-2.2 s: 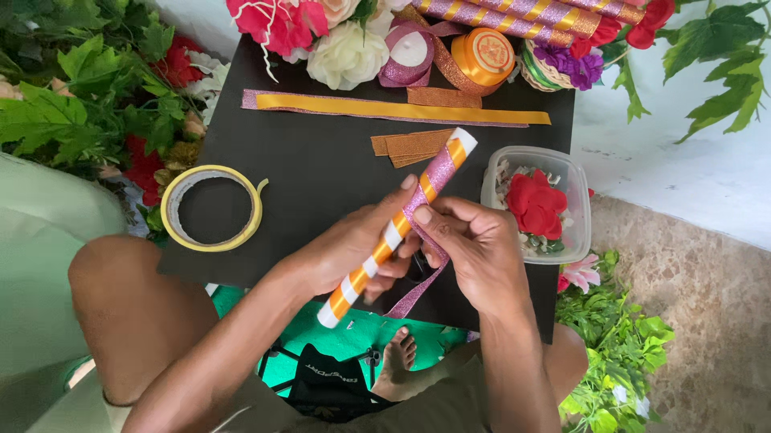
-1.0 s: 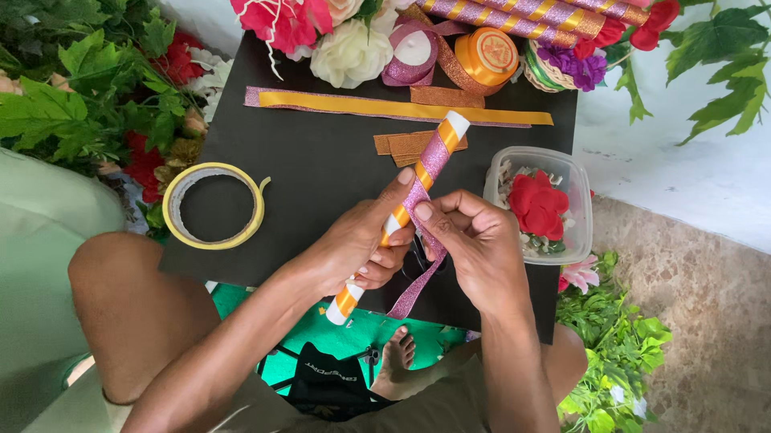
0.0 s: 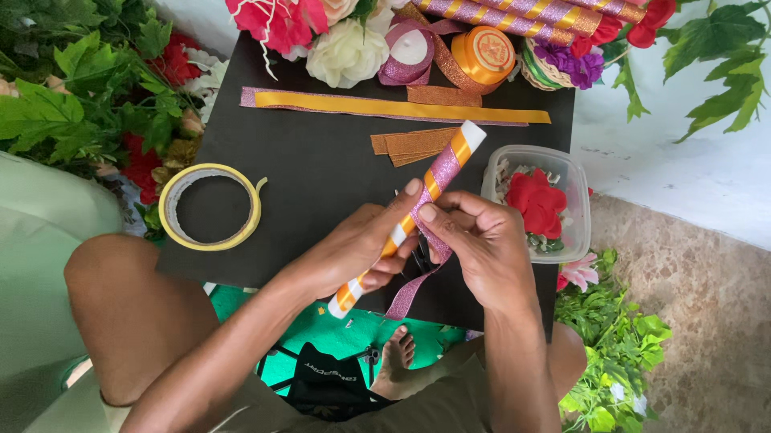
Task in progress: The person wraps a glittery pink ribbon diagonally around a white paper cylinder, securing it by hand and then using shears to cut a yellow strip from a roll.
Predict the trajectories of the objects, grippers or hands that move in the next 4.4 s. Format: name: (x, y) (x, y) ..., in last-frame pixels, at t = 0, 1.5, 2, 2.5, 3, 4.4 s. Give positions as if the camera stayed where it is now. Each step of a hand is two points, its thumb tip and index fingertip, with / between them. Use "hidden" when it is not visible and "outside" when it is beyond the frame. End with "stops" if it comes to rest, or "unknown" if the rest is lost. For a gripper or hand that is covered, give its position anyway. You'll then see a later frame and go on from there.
left hand: (422, 182)/(405, 254) (413, 171)/(396, 247) (420, 182)/(403, 249) (416, 180)/(396, 246) (406, 170)/(395, 240) (418, 183)/(400, 245)

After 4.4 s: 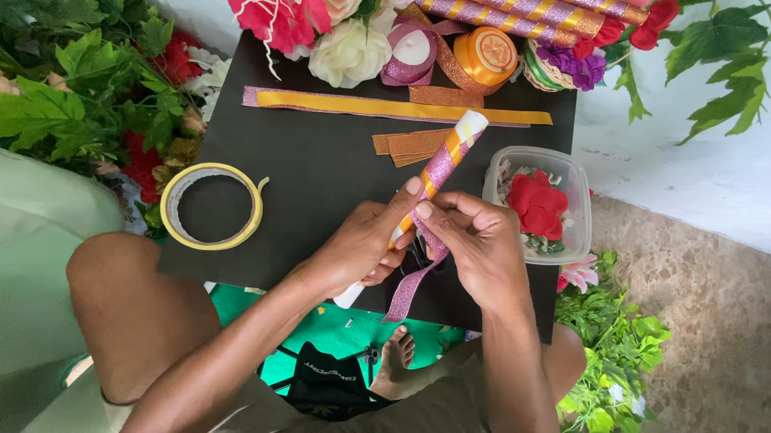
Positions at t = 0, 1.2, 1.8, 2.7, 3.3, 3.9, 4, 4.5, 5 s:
left hand: (420, 184)/(402, 245) (409, 171)/(395, 245) (422, 183)/(405, 247) (404, 181)/(396, 242) (416, 177)/(416, 253) (414, 178)/(403, 241) (413, 175)/(401, 237) (411, 168)/(398, 239) (413, 173)/(404, 246)

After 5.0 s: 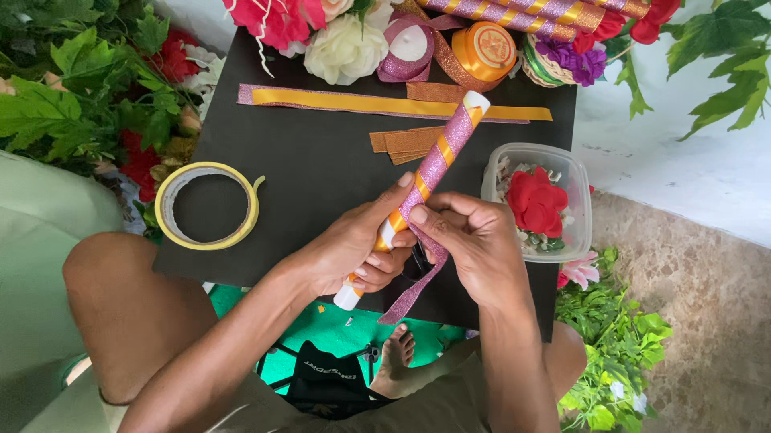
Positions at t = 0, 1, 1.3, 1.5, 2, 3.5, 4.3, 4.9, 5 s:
white paper cylinder with orange spiral stripe: (412, 201) (412, 185) (410, 187) (412, 189) (415, 196) (412, 183) (420, 193) (427, 185) (423, 184)

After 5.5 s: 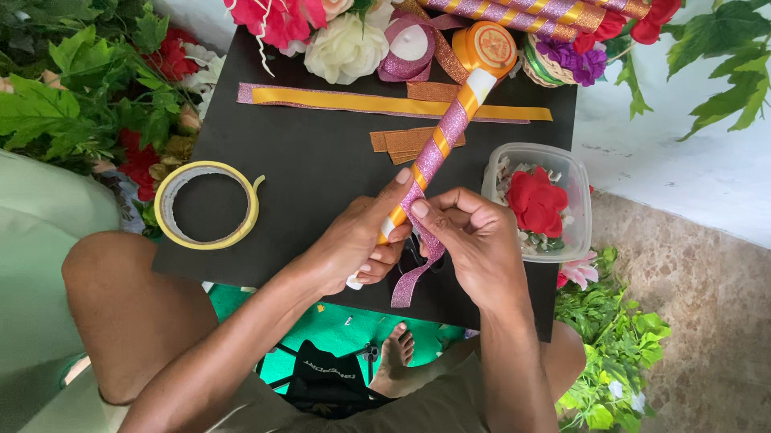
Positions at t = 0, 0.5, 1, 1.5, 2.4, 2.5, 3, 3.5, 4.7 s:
white paper cylinder with orange spiral stripe: (419, 179) (422, 182) (435, 186) (436, 177) (423, 171) (423, 172) (427, 177) (436, 172) (429, 165)
left hand: (408, 169)/(395, 238) (407, 169)/(391, 241) (418, 174)/(417, 255) (418, 183)/(399, 245) (403, 168)/(391, 236) (403, 165)/(389, 236) (404, 168)/(390, 241) (419, 182)/(409, 248) (402, 169)/(393, 238)

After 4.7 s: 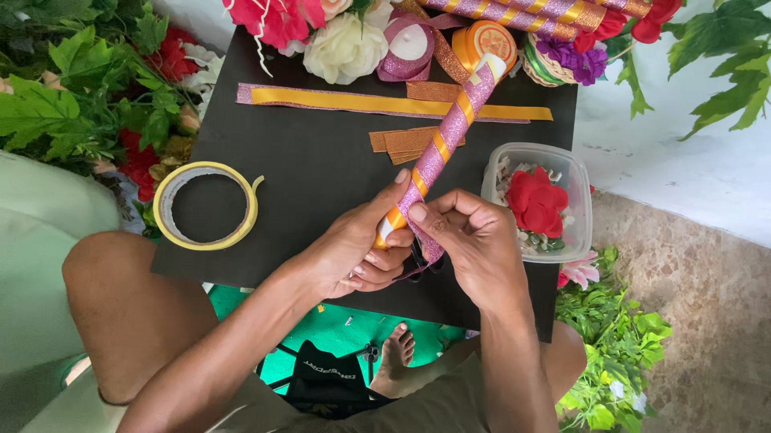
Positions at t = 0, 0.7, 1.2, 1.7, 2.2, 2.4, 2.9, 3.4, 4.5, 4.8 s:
white paper cylinder with orange spiral stripe: (429, 165) (440, 167) (433, 154) (432, 156) (434, 158) (434, 159) (440, 158) (433, 149) (436, 155) (445, 153)
left hand: (401, 169)/(393, 238) (420, 171)/(412, 246) (410, 171)/(396, 238) (407, 167)/(394, 237) (404, 166)/(391, 238) (406, 165)/(396, 241) (414, 179)/(402, 240) (408, 172)/(396, 237) (401, 167)/(389, 235) (413, 170)/(412, 236)
right hand: (418, 213)/(418, 221) (419, 207)/(413, 209) (410, 206)/(407, 210) (415, 211)/(414, 222) (412, 210)/(411, 202) (413, 212)/(410, 209) (413, 207)/(408, 207) (410, 208)/(409, 217) (413, 212)/(406, 210) (416, 203)/(410, 198)

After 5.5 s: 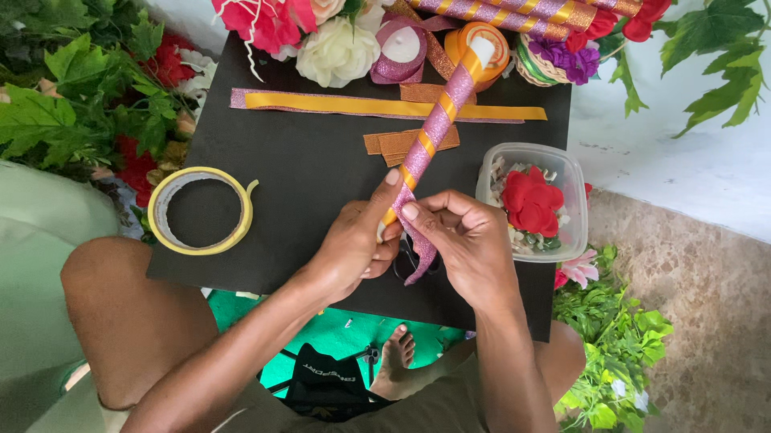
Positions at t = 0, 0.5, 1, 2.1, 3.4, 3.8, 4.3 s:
white paper cylinder with orange spiral stripe: (426, 142) (431, 145) (439, 151) (431, 141) (443, 154) (441, 148) (434, 143)
left hand: (397, 172)/(389, 234) (398, 165)/(382, 234) (401, 174)/(391, 246) (396, 170)/(384, 238) (405, 178)/(412, 257) (408, 184)/(396, 252) (394, 167)/(382, 240)

